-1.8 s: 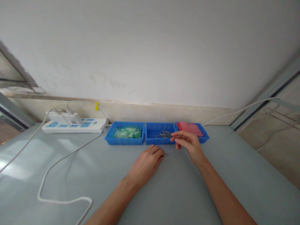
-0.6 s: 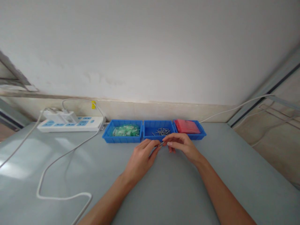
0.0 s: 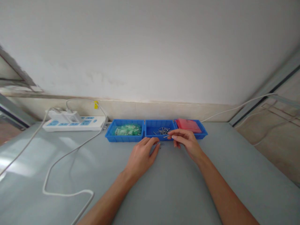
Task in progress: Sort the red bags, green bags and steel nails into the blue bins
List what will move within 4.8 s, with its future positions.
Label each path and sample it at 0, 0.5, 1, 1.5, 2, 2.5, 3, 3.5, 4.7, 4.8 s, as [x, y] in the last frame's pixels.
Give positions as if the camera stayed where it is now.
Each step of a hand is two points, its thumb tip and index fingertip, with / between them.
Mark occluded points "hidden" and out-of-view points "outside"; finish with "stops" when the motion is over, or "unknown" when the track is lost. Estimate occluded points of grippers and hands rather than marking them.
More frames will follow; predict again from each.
steel nail: [166, 137] [168, 129] hidden hidden hidden hidden hidden hidden hidden hidden
steel nail: hidden hidden [160, 145] [162, 145] [166, 138] [167, 129] hidden hidden hidden hidden
left hand: [159, 145]/[160, 144] [159, 150]/[158, 148] [158, 147]/[158, 149] [161, 148]/[160, 148] [158, 148]/[159, 147] [157, 150]/[158, 150] [157, 148]/[158, 150] [158, 146]/[158, 148] [157, 144]/[156, 147] [157, 143]/[156, 145]
right hand: [172, 137]/[168, 135] [174, 134]/[170, 127] [172, 138]/[169, 136] [168, 146]/[163, 142] [172, 139]/[169, 137] [174, 135]/[171, 128] [173, 136]/[170, 131] [167, 143]/[164, 140] [176, 133]/[174, 122] [177, 132]/[175, 123]

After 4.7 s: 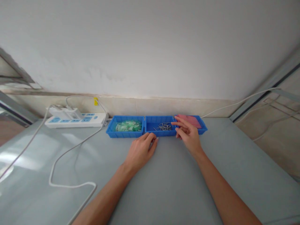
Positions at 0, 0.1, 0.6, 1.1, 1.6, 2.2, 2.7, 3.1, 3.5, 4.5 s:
left hand: [157, 140]/[156, 142] [156, 138]/[155, 140] [148, 130]/[150, 130] [118, 137]/[123, 135] [117, 144]/[123, 147] [124, 135]/[130, 129] [148, 140]/[155, 138] [147, 141]/[155, 138] [146, 133]/[155, 128] [182, 139]/[186, 132]
right hand: [175, 128]/[173, 118] [176, 128]/[174, 119] [171, 133]/[166, 127] [162, 139]/[153, 131] [163, 139]/[154, 131] [175, 130]/[172, 126] [182, 125]/[181, 118] [185, 124]/[182, 118] [201, 121]/[206, 118] [211, 122]/[212, 126]

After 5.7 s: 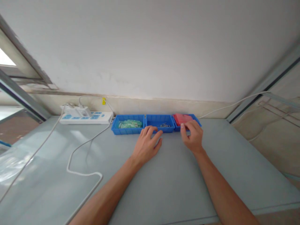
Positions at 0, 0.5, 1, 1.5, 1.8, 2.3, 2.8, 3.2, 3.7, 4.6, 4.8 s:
blue plastic bin: [159, 123] [159, 123] [159, 123] [159, 123] [159, 123] [159, 123] [159, 126] [165, 133] [166, 134] [166, 134] [166, 131]
pile of steel nails: [165, 126] [165, 126] [165, 126] [165, 126] [165, 126] [165, 126] [164, 129] [169, 136] [169, 141] [172, 150] [172, 150]
left hand: [160, 138]/[161, 134] [151, 142]/[153, 145] [152, 141]/[153, 145] [151, 141]/[153, 144] [152, 141]/[153, 145] [158, 135]/[160, 128] [154, 136]/[160, 132] [158, 141]/[157, 143] [165, 151]/[162, 150] [171, 156]/[170, 153] [175, 165]/[176, 150]
right hand: [182, 126]/[183, 131] [157, 145]/[161, 151] [159, 139]/[160, 145] [159, 140]/[160, 145] [159, 141]/[161, 146] [163, 138]/[166, 144] [170, 129]/[173, 136] [175, 129]/[176, 119] [175, 146]/[172, 127] [173, 144]/[175, 129] [174, 140]/[176, 127]

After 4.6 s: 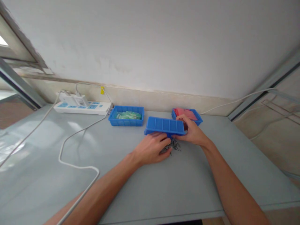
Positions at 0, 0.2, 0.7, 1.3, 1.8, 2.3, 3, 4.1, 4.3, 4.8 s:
blue plastic bin: [166, 127] [166, 124] [160, 120] [159, 118] stops
blue plastic bin: [187, 116] [187, 116] [187, 116] [187, 116] [187, 117] [187, 116] [188, 117] [197, 117] [198, 123] [193, 115]
stack of red bags: [186, 114] [186, 114] [186, 114] [186, 114] [183, 114] [183, 113] [184, 113] [193, 116] [193, 124] [172, 133]
left hand: [170, 150]/[168, 147] [173, 159]/[176, 144] [169, 140]/[168, 130] [165, 138]/[167, 125] [167, 137]/[168, 126] [172, 149]/[177, 142] [173, 147]/[176, 140] [174, 145]/[177, 136] [175, 146]/[177, 136] [179, 153]/[164, 114]
right hand: [173, 137]/[175, 123] [173, 134]/[176, 120] [176, 120]/[179, 109] [175, 124]/[172, 118] [190, 116]/[188, 114] [185, 119]/[182, 115] [176, 120]/[171, 113] [212, 109]/[214, 114] [208, 110]/[210, 112] [189, 111]/[186, 108]

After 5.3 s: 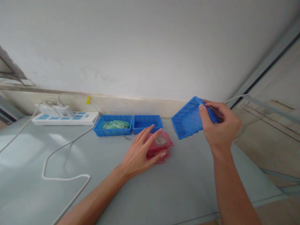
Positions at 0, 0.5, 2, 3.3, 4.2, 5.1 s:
blue plastic bin: [113, 126] [113, 126] [113, 126] [110, 124] [127, 125] [126, 123]
blue plastic bin: [194, 118] [180, 122] [177, 124] stops
stack of red bags: [158, 146] [159, 153] [159, 153] [159, 153] [159, 153] [162, 148]
pile of green bags: [116, 125] [116, 125] [116, 125] [115, 124] [135, 135] [134, 147]
left hand: [163, 154]/[160, 130] [161, 153]/[164, 136] [143, 139]/[143, 125] [102, 122]/[109, 117] [117, 123]/[121, 115] [109, 121]/[123, 117]
right hand: [202, 107]/[203, 105] [194, 112]/[192, 114] [160, 132]/[158, 125] unknown

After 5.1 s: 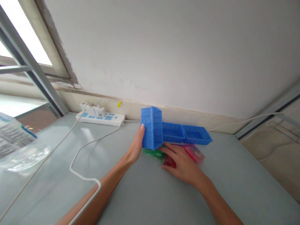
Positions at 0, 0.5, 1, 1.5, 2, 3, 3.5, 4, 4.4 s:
blue plastic bin: [152, 128] [154, 129] [143, 121] [141, 129] [144, 129] stops
stack of red bags: [184, 156] [193, 156] [191, 160] [191, 160] [191, 160] [199, 161] [190, 168] stops
pile of green bags: [155, 153] [155, 153] [155, 153] [155, 153] [155, 153] [156, 148] stops
right hand: [164, 166]/[159, 149] [176, 153]/[171, 148] [153, 135]/[154, 136] [157, 134]/[157, 129] [189, 135]/[188, 134] [201, 159]/[199, 149] [195, 144]/[193, 144] [182, 140]/[189, 152] [182, 144]/[190, 153]

